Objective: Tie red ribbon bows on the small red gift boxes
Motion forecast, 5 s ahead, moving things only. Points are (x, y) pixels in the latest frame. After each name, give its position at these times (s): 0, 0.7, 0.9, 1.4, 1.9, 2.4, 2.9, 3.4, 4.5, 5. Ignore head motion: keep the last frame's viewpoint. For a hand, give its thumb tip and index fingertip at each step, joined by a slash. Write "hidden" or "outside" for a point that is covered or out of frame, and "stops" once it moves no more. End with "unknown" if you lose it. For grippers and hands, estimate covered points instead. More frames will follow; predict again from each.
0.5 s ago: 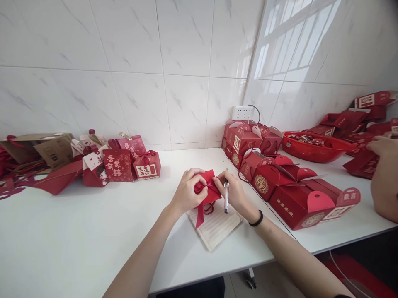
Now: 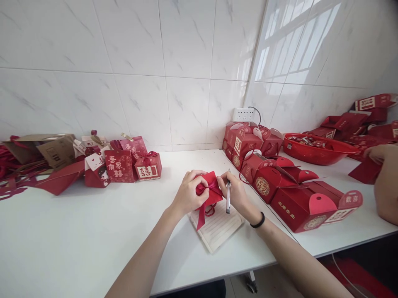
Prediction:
left hand: (205, 189)/(207, 189) (205, 189)/(207, 189) (196, 187)/(202, 182) (196, 178)/(197, 174) (200, 180)/(199, 179) (200, 180)/(200, 180) (202, 180)/(202, 177) (194, 183)/(198, 180) (195, 179)/(197, 178) (199, 181)/(200, 178)
right hand: (219, 176)/(222, 185) (210, 214)/(210, 171) (209, 207)/(213, 169) (209, 201)/(215, 168) stops

